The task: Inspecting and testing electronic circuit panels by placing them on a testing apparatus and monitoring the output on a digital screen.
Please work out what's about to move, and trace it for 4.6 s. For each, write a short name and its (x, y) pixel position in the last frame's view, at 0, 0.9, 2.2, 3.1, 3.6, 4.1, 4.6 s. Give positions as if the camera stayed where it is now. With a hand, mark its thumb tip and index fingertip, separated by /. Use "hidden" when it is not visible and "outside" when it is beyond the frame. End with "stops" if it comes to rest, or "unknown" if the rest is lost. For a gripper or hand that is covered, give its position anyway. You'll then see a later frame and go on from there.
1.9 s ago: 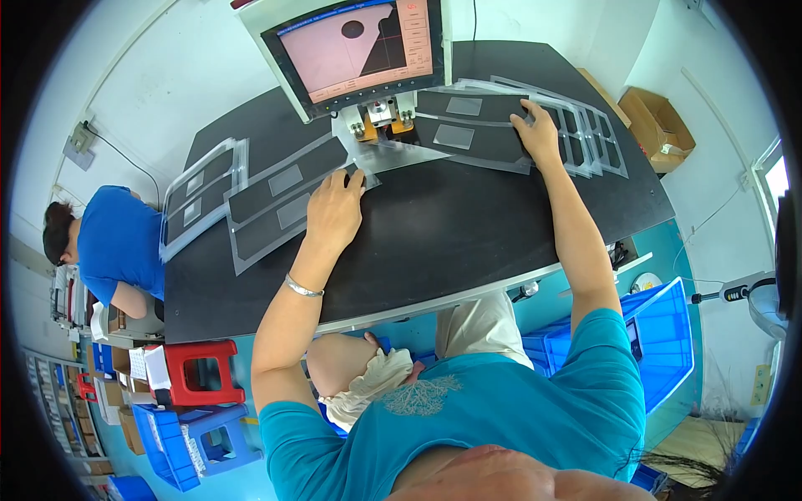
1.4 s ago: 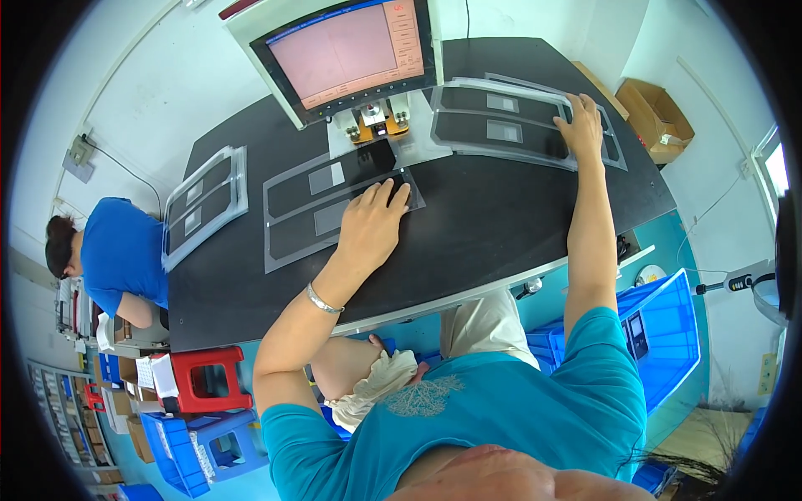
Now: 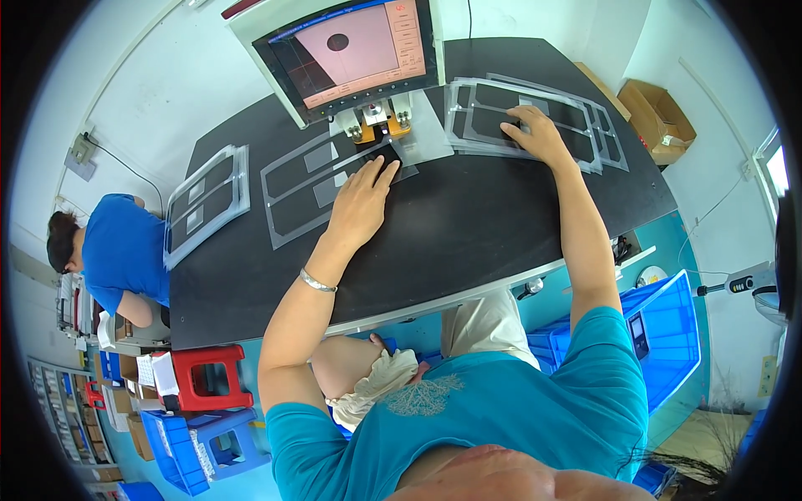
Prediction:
black panel sheet with clear border: (327, 175) (314, 161) (413, 219) (459, 154) (460, 152) (456, 136) (455, 134)
black panel sheet with clear border: (199, 203) (199, 203) (199, 203) (198, 204) (275, 189) (290, 184) (292, 184)
left hand: (382, 189)/(393, 162) (353, 173)/(365, 153) (235, 193)/(211, 187) (219, 191)/(215, 193) (325, 172)/(329, 152) (349, 186)/(355, 164) (347, 187)/(354, 165)
right hand: (504, 125)/(510, 110) (500, 122)/(505, 108) (475, 167)/(463, 155) (526, 130)/(521, 123) (518, 135)/(516, 120) (513, 129)/(514, 108) (513, 124)/(515, 107)

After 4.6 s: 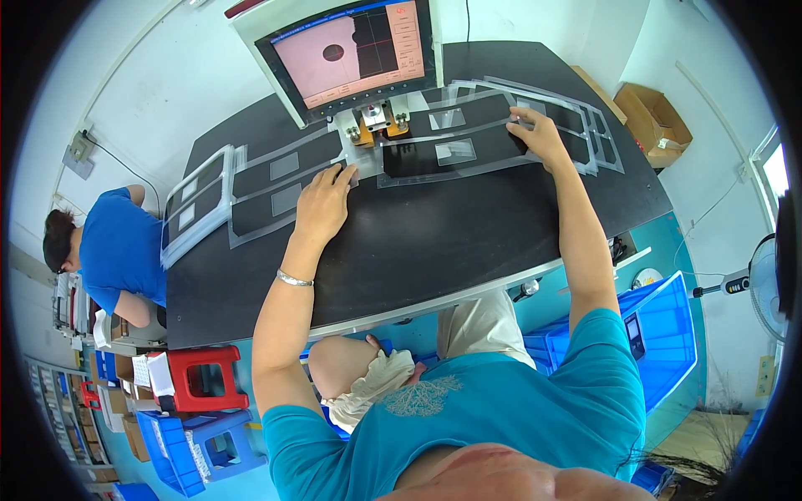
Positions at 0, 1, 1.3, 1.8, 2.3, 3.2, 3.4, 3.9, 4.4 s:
black panel sheet with clear border: (451, 135) (450, 117) (467, 110) (499, 115) (514, 113) stops
black panel sheet with clear border: (289, 183) (288, 183) (303, 191) (332, 189) (333, 189) (324, 172) (319, 167) (310, 160) (308, 160)
left hand: (344, 188)/(350, 166) (340, 188)/(347, 169) (362, 195)/(369, 176) (392, 204)/(402, 182) (380, 218)/(396, 193) (361, 197)/(372, 175) (356, 192)/(367, 175) (338, 180)/(361, 151) (336, 177)/(354, 153)
right hand: (509, 126)/(511, 109) (498, 119)/(505, 103) (518, 117)/(524, 94) (502, 124)/(510, 102) (508, 136)/(517, 119) (509, 136)/(517, 120) (509, 137)/(517, 120) (508, 135)/(515, 118) (479, 130)/(481, 118)

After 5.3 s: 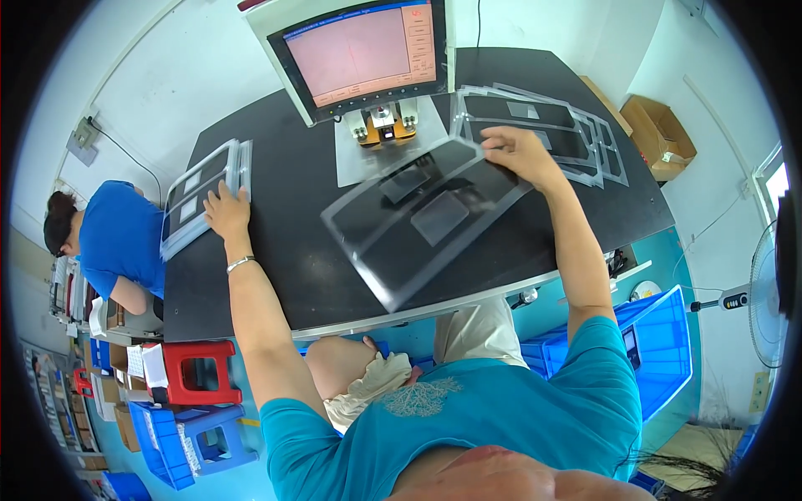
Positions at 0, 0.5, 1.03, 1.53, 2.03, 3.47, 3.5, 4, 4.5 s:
black panel sheet with clear border: (426, 203) (471, 159) (467, 159) (467, 159) (465, 143) (468, 120) (468, 120) (488, 119) (519, 129)
black panel sheet with clear border: (195, 193) (195, 193) (203, 187) (226, 181) (276, 178) (288, 179) (288, 179) (315, 182) (344, 181)
left hand: (238, 190)/(219, 182) (236, 185)/(215, 175) (233, 180)/(222, 182) (263, 162)/(257, 162) (327, 177)/(329, 162) (340, 180)/(346, 164) (340, 181)/(346, 164) (370, 190)/(377, 172) (397, 200)/(408, 181)
right hand: (489, 155)/(484, 134) (536, 141)/(537, 121) (532, 143)/(532, 124) (522, 147)/(524, 131) (517, 140)/(523, 118) (516, 125)/(525, 108) (516, 124)/(525, 109) (538, 123)/(545, 102) (510, 132)/(520, 112)

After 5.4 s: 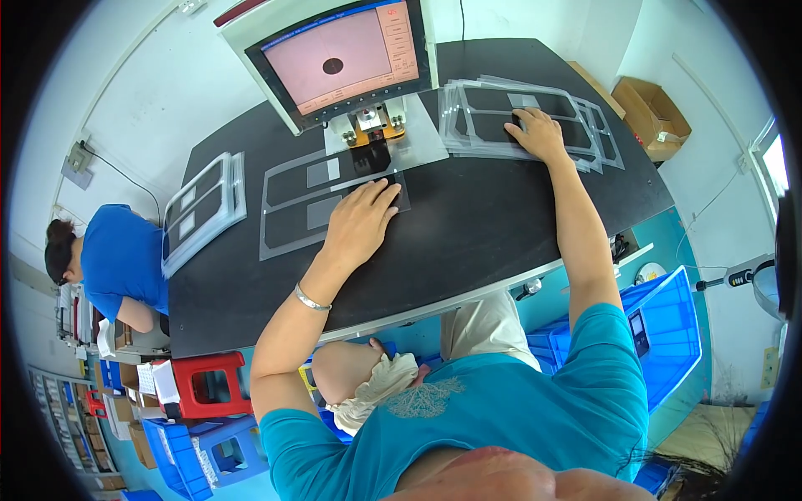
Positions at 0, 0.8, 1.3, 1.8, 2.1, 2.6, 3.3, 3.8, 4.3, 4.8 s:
black panel sheet with clear border: (327, 194) (322, 177) (311, 162) (312, 161) (321, 171) (445, 165) (450, 163) (450, 149) (446, 143) (454, 128)
black panel sheet with clear border: (193, 212) (193, 212) (193, 212) (193, 212) (193, 212) (193, 212) (193, 212) (197, 209) (195, 210) (273, 200)
left hand: (392, 210)/(395, 182) (368, 193)/(371, 170) (342, 176)/(356, 160) (334, 178)/(349, 153) (341, 185)/(362, 163) (311, 166)/(304, 149) (228, 201)/(209, 199) (231, 196)/(215, 198) (210, 205)/(202, 197) (333, 188)/(336, 179)

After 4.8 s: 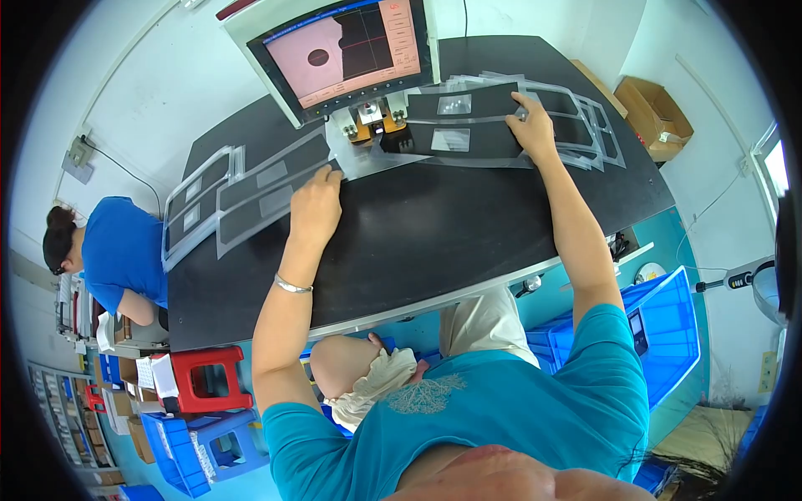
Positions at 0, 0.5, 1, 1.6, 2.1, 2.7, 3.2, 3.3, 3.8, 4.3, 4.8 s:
black panel sheet with clear border: (456, 124) (454, 116) (473, 109) (509, 112) (531, 113) stops
black panel sheet with clear border: (274, 190) (284, 195) (303, 192) (334, 187) (333, 188) (327, 175) (321, 175) (323, 173) (311, 160) (311, 159) (375, 178)
left hand: (334, 182)/(337, 173) (340, 191)/(345, 175) (367, 193)/(375, 174) (392, 207)/(406, 183) (397, 215)/(404, 187) (377, 196)/(388, 173) (369, 193)/(380, 168) (366, 194)/(378, 171) (345, 176)/(362, 153) (338, 176)/(352, 150) (391, 212)/(418, 193)
right hand: (508, 118)/(512, 96) (505, 114)/(512, 94) (523, 111)/(527, 84) (502, 127)/(511, 109) (521, 128)/(530, 113) (521, 128)/(529, 114) (521, 127)/(530, 113) (523, 128)/(531, 114) (520, 129)/(528, 114) (511, 116)/(514, 100) (451, 144)/(446, 140)

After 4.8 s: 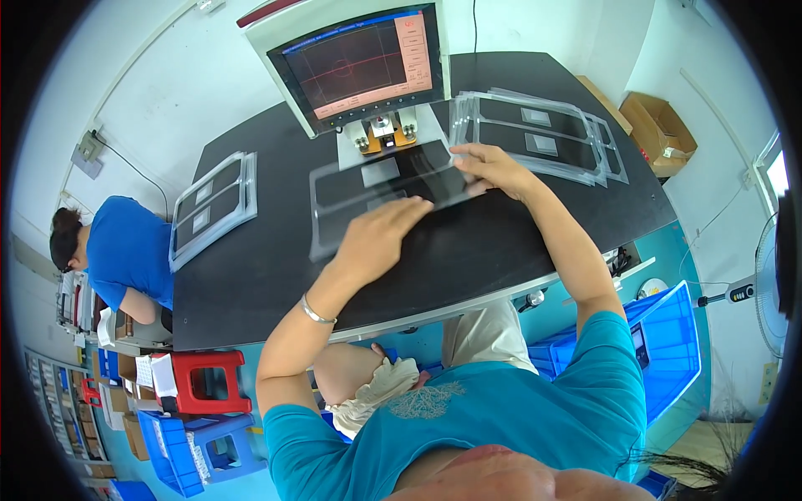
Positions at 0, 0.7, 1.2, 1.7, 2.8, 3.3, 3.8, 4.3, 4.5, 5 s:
black panel sheet with clear border: (386, 189) (458, 176) (463, 166) (464, 165) (460, 145) (461, 125) (463, 127) (518, 128) (515, 128) (522, 130)
black panel sheet with clear border: (207, 205) (207, 205) (208, 203) (267, 187) (291, 194) (296, 196) (302, 199) (346, 198) stops
left hand: (399, 223)/(426, 206) (242, 198)/(222, 193) (238, 191)/(230, 199) (309, 175)/(309, 167) (341, 193)/(347, 176) (348, 197)/(354, 179) (356, 199)/(361, 182) (395, 219)/(411, 197) (394, 218)/(408, 194) (396, 227)/(407, 202)
right hand: (459, 158)/(454, 154) (525, 151)/(514, 137) (530, 149)/(520, 136) (524, 147)/(517, 134) (516, 141)/(516, 123) (513, 128)/(518, 108) (509, 132)/(518, 113) (552, 130)/(559, 113) (512, 137)/(518, 118) (524, 143)/(533, 129)

